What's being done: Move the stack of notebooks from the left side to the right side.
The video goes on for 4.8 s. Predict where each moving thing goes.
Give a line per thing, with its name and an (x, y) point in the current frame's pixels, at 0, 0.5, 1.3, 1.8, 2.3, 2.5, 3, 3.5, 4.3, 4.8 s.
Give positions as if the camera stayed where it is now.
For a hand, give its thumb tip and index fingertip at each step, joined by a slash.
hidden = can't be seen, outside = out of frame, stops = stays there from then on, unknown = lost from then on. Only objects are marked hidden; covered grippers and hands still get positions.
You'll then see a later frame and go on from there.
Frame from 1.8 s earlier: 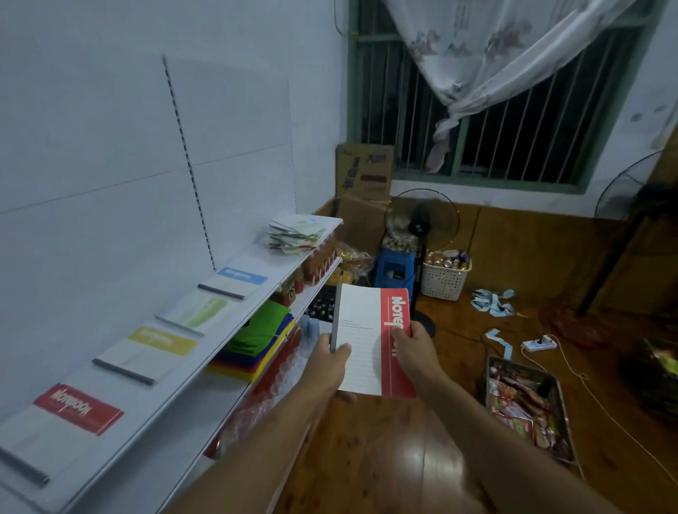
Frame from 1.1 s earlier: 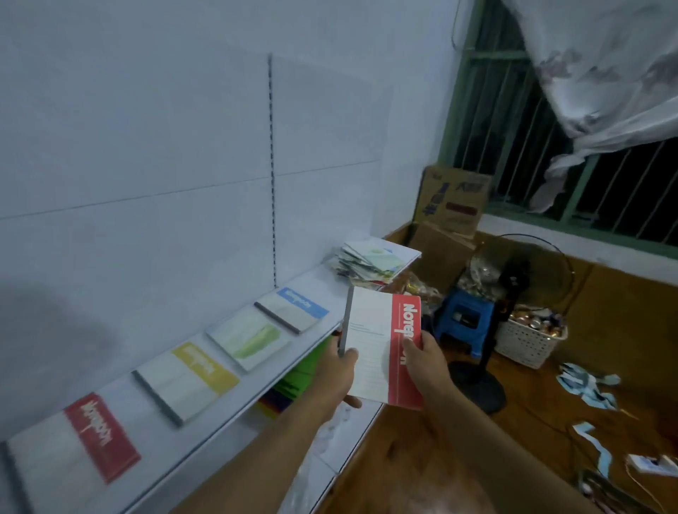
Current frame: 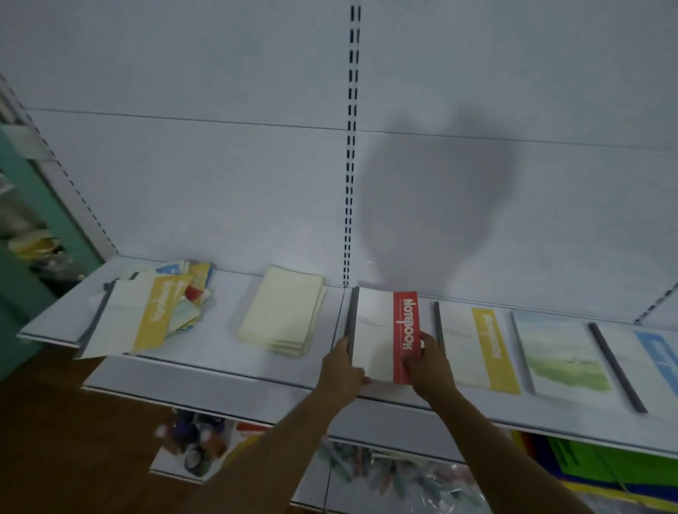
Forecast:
red-striped white notebook: (385, 335) (377, 328) (371, 322) stops
yellow-striped white notebook: (132, 315) (132, 315) (132, 315) (132, 315) (132, 315) (132, 315) (130, 315) (121, 314) (219, 366) outside
left hand: (363, 374)/(355, 340) (347, 354)/(342, 334) (74, 384)/(78, 388) outside outside (16, 313)/(14, 316) (97, 310)/(94, 310) (93, 297)/(97, 307) (187, 342)/(202, 341) outside
right hand: (402, 345)/(405, 343) (383, 348)/(400, 344) (142, 329)/(149, 333) outside outside/(10, 305) (70, 274)/(76, 285) (157, 284)/(175, 288) (131, 292)/(162, 289) (247, 352)/(279, 367) outside

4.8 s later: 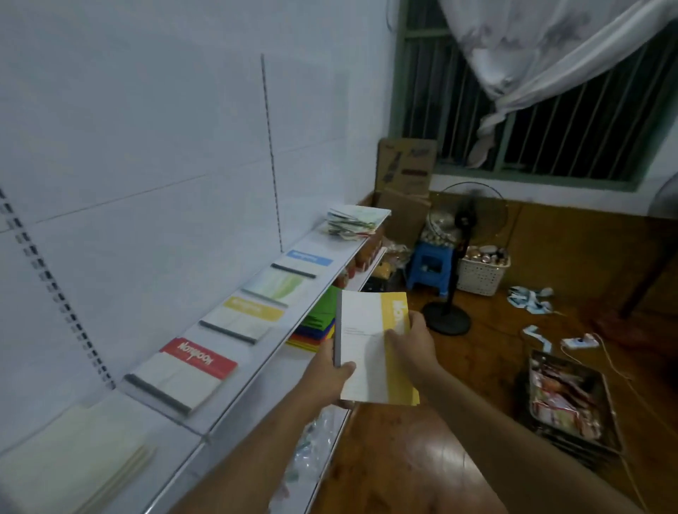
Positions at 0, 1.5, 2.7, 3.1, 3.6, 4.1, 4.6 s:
yellow-striped white notebook: (376, 348) (262, 282) (248, 316) stops
left hand: (353, 362)/(344, 338) (249, 287)/(245, 291) (248, 325)/(236, 328) (189, 326)/(185, 334) outside outside outside
right hand: (390, 327)/(406, 309) (265, 266)/(263, 257) (252, 298)/(249, 303) (198, 327)/(192, 331) outside outside outside

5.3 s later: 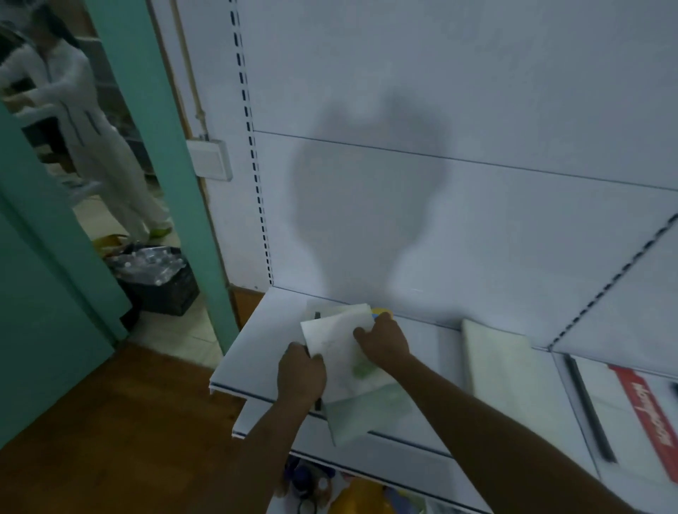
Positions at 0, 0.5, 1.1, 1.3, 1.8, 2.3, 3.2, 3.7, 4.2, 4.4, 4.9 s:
white and green watercolor notebook: (351, 371) (360, 361) (582, 410) outside outside outside outside outside outside outside hidden
left hand: (318, 352)/(309, 352) (324, 331)/(325, 332) (556, 425)/(549, 420) outside outside outside outside outside outside outside outside
right hand: (356, 329)/(374, 322) (377, 318)/(378, 335) (638, 388)/(624, 396) outside outside unknown

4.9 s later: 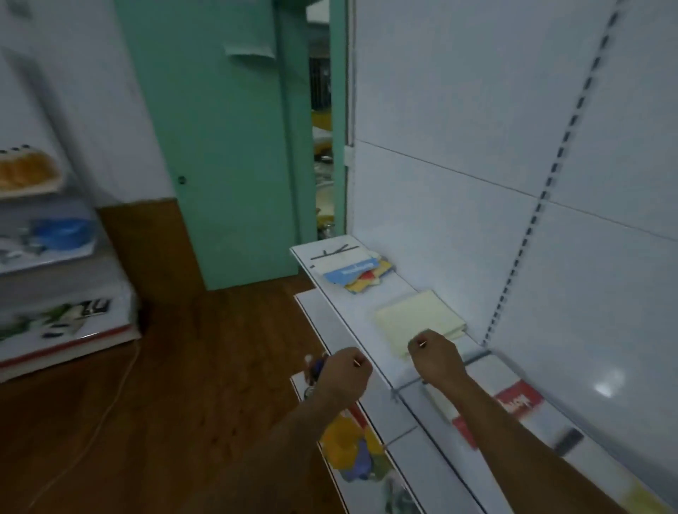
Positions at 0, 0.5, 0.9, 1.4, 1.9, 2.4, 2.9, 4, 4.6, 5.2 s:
blue-striped white notebook: (345, 265) (345, 265) (345, 265) (345, 265) (344, 268) (349, 276) (349, 283) outside outside hidden
left hand: (368, 364)/(368, 373) (184, 300)/(188, 305) (198, 271)/(201, 277) (246, 236)/(245, 240) (303, 246)/(298, 249) (309, 251)/(307, 256) (311, 265)/(311, 267) (280, 413)/(298, 433) outside unknown
right hand: (413, 341)/(412, 346) (245, 270)/(245, 275) (236, 248)/(236, 251) (273, 225)/(275, 230) (334, 254)/(345, 264) (333, 271)/(339, 280) (336, 275)/(339, 281) (249, 508)/outside unknown

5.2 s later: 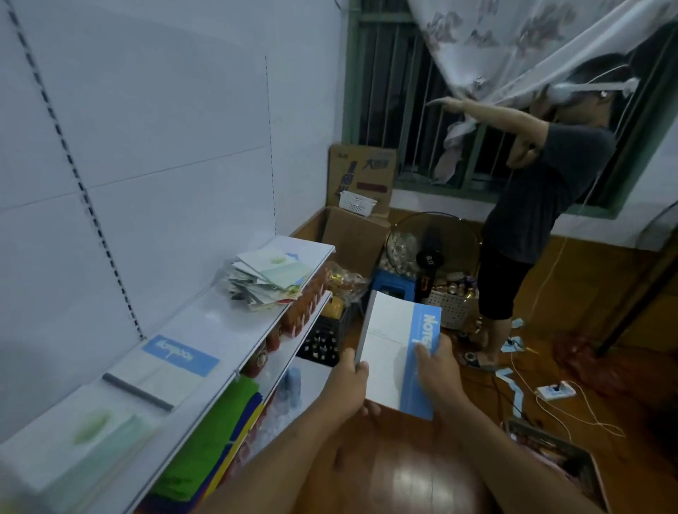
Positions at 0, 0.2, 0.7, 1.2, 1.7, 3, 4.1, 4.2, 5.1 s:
blue-striped white notebook: (399, 353) (391, 319) (301, 274) (177, 321) (173, 346) hidden hidden hidden hidden
left hand: (364, 359)/(366, 357) (364, 327)/(364, 325) (281, 296)/(281, 299) (166, 355)/(163, 361) (164, 376)/(142, 388) unknown
right hand: (418, 341)/(430, 335) (407, 307)/(419, 301) (307, 270)/(307, 263) (182, 316)/(181, 302) (178, 346)/(178, 338) unknown

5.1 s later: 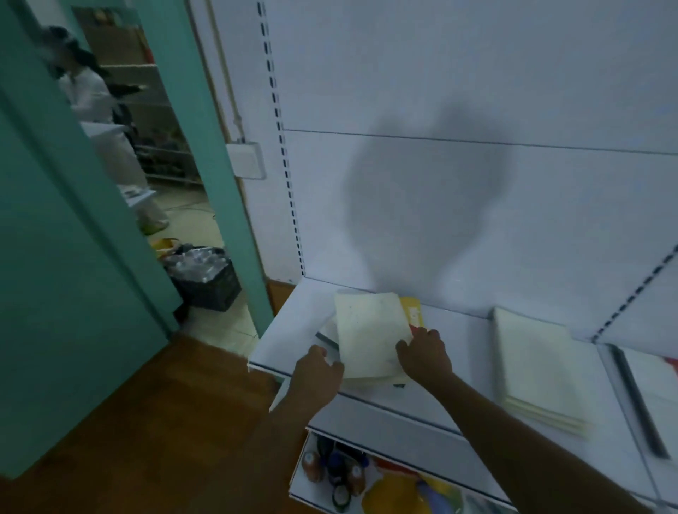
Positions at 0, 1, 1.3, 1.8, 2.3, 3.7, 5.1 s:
plain cream notebook: (373, 336) (405, 310) (487, 346) (549, 364) stops
red-striped white notebook: (420, 335) (420, 335) (420, 335) (420, 335) (374, 344) outside outside
left hand: (340, 361)/(324, 350) (377, 314)/(380, 314) (453, 345)/(444, 349) (530, 382)/(504, 362) (377, 332)/(374, 342) outside outside/(666, 404)
right hand: (402, 340)/(415, 333) (429, 314)/(444, 326) (510, 345)/(532, 355) (575, 369)/(592, 377) (410, 314)/(414, 308) unknown

